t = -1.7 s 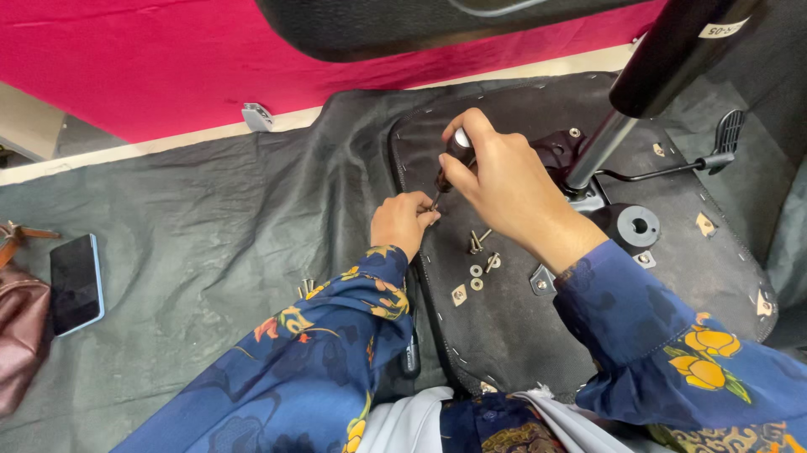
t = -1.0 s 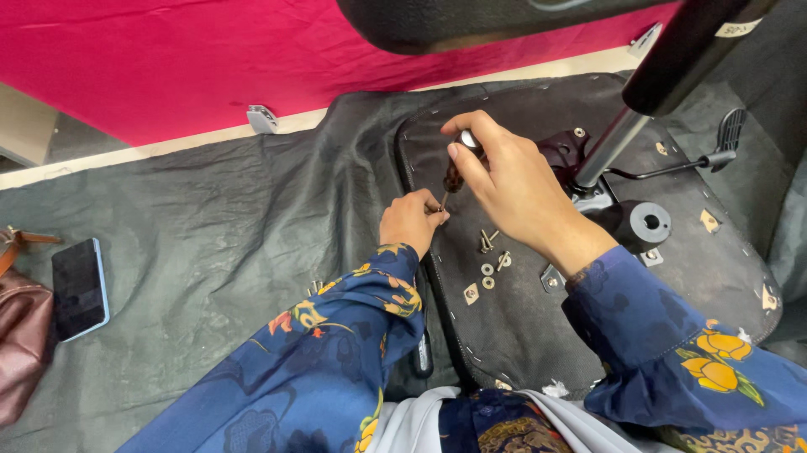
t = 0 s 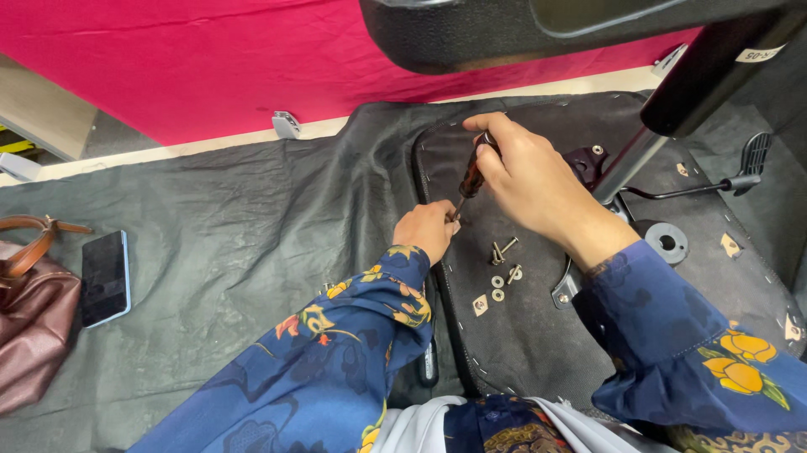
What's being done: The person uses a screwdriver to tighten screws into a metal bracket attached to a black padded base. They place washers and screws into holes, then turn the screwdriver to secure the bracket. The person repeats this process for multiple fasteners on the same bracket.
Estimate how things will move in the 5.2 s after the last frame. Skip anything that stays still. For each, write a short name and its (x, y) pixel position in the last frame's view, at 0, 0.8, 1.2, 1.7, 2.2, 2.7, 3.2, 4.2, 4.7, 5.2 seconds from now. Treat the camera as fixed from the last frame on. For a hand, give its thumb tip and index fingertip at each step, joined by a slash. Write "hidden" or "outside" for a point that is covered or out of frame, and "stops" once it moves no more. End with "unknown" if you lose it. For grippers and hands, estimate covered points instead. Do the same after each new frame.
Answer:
red-brown handled screwdriver: (473, 177) (471, 186) (472, 179) (468, 183) (493, 181) (502, 199) (495, 219) (478, 231) (485, 219) (494, 192)
left hand: (457, 225)/(453, 219) (454, 227)/(447, 223) (456, 226)/(448, 222) (453, 226)/(446, 225) (453, 228)/(445, 223) (444, 206)/(438, 217) (457, 226)/(448, 226) (454, 223)/(451, 221) (455, 225)/(451, 220) (448, 224)/(450, 219)
right hand: (479, 143)/(471, 122) (475, 158)/(470, 126) (468, 153)/(470, 142) (465, 157)/(466, 142) (510, 147)/(508, 139) (544, 205)/(529, 189) (525, 230)/(509, 212) (506, 245)/(492, 224) (495, 235)/(493, 214) (498, 194)/(514, 166)

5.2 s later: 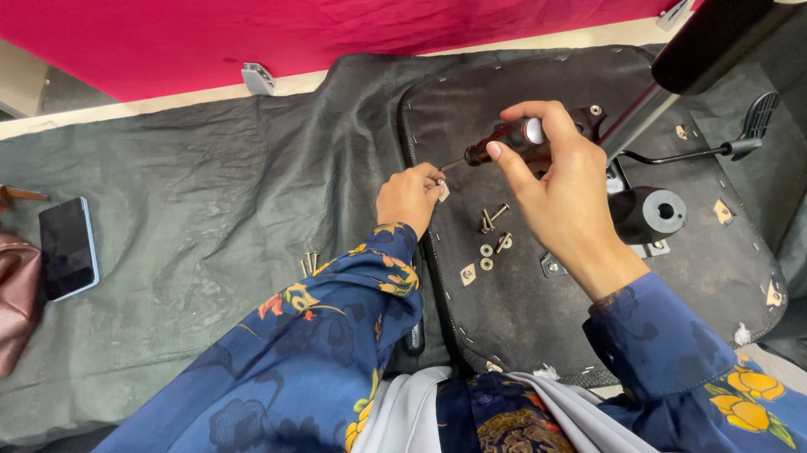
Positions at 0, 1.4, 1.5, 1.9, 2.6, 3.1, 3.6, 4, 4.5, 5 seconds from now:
red-brown handled screwdriver: (489, 147) (478, 150) (479, 148) (475, 145) (473, 141) (466, 142) (469, 141) (459, 142) stops
left hand: (439, 187)/(441, 181) (445, 189)/(442, 183) (445, 188)/(442, 183) (444, 187)/(442, 180) (446, 190)/(440, 182) (455, 194)/(443, 185) (453, 195)/(454, 183) (454, 190)/(440, 185) (445, 194)/(446, 189) (443, 187)/(439, 183)
right hand: (493, 150)/(512, 118) (474, 148)/(485, 118) (475, 144)/(486, 114) (474, 146)/(479, 114) (474, 116)/(479, 91) (465, 117)/(459, 88) (465, 109)/(467, 81) (461, 117)/(446, 92) (459, 117)/(457, 95) (456, 115)/(446, 102)

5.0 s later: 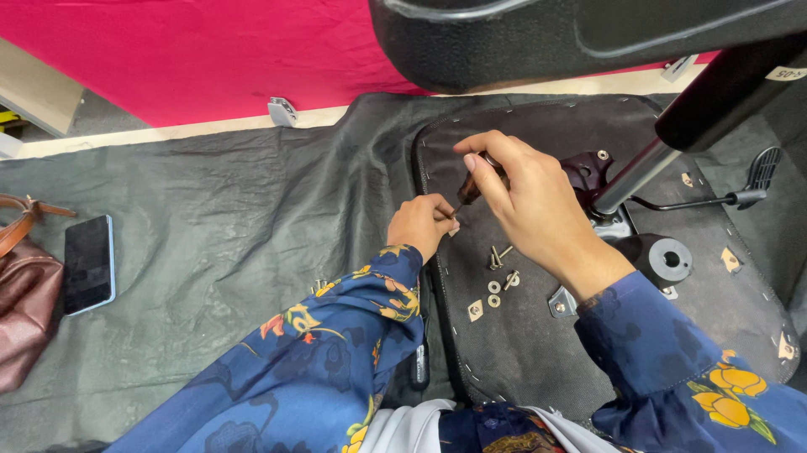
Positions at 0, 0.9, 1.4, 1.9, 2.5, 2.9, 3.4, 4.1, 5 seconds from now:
right hand: (471, 161)/(463, 148) (472, 165)/(461, 130) (468, 162)/(456, 147) (472, 153)/(475, 139) (471, 163)/(482, 146) (467, 161)/(491, 146) (468, 159)/(485, 141) (469, 163)/(475, 144) (475, 151)/(489, 137)

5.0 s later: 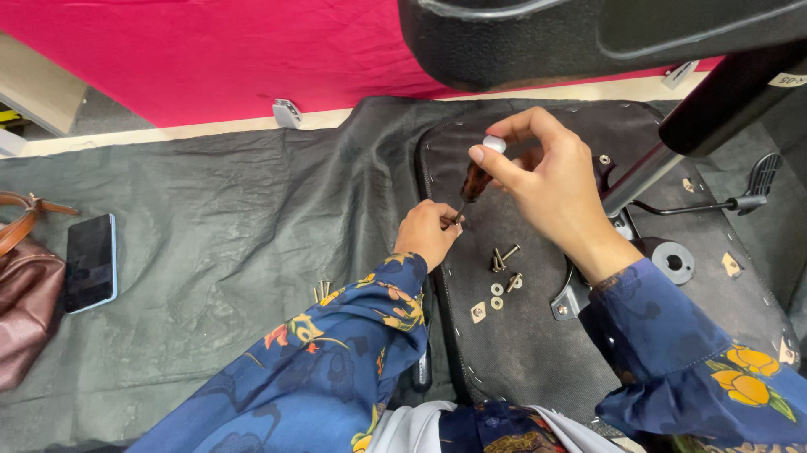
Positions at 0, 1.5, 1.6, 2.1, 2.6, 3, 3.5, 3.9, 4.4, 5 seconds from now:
left hand: (460, 227)/(459, 221) (457, 231)/(458, 225) (455, 230)/(457, 224) (453, 227)/(449, 224) (455, 239)/(450, 214) (460, 266)/(441, 216) stops
right hand: (479, 150)/(493, 137) (487, 147)/(474, 131) (479, 152)/(479, 144) (480, 155)/(479, 127) (489, 143)/(470, 127) (469, 144)/(485, 138) (469, 150)/(486, 140) (480, 145)/(462, 131) (467, 151)/(475, 145) (468, 147)/(479, 142)

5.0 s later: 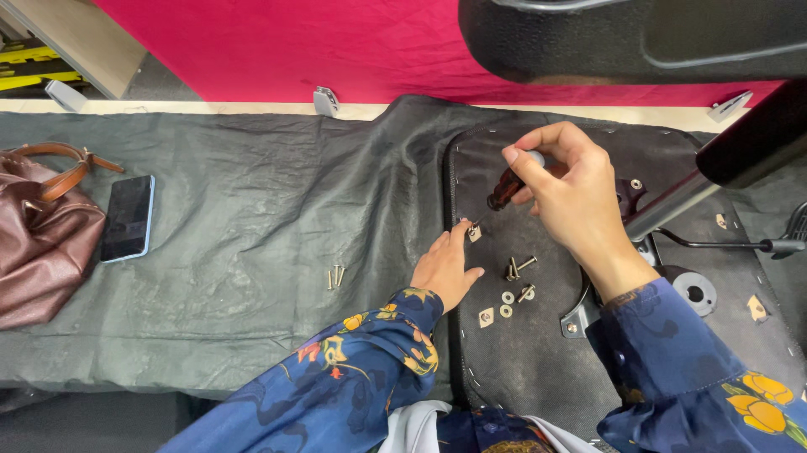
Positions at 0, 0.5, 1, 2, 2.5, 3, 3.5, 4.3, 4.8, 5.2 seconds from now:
right hand: (511, 152)/(522, 148) (501, 157)/(521, 149) (509, 157)/(514, 140) (515, 155)/(496, 137) (502, 160)/(510, 155) (501, 162)/(527, 161) (506, 156)/(511, 137) (501, 161)/(517, 153) (501, 161)/(521, 151) (515, 147)/(508, 130)

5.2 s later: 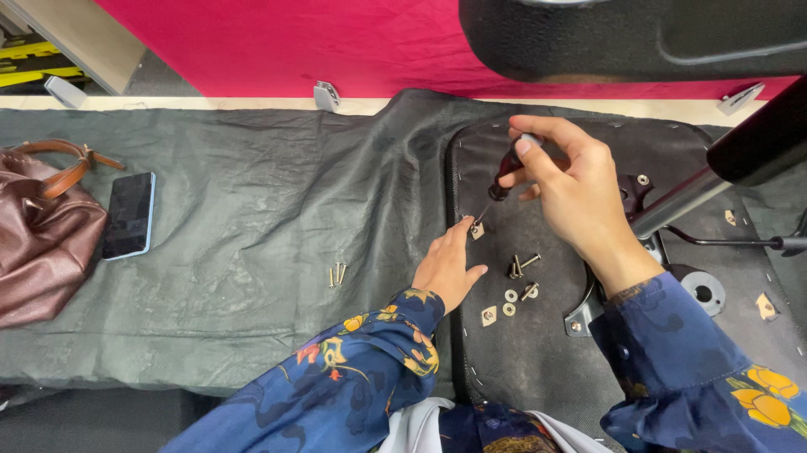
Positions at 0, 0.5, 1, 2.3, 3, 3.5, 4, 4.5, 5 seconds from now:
red-brown handled screwdriver: (504, 180) (503, 182) (499, 182) (501, 183) (501, 192) (507, 194) (542, 211) (549, 238) (521, 251)
left hand: (483, 270)/(467, 217) (482, 271)/(470, 217) (482, 270)/(470, 219) (482, 273)/(471, 220) (484, 273)/(472, 220) (484, 231)/(477, 223) (469, 231)/(477, 235) (474, 229)/(477, 209) (481, 231)/(483, 228)
right hand: (519, 142)/(512, 124) (524, 145)/(511, 123) (515, 147)/(499, 132) (513, 148)/(514, 135) (503, 159)/(524, 148) (502, 167)/(513, 150) (566, 174)/(570, 183) (597, 245)/(588, 239) (530, 282)/(531, 251)

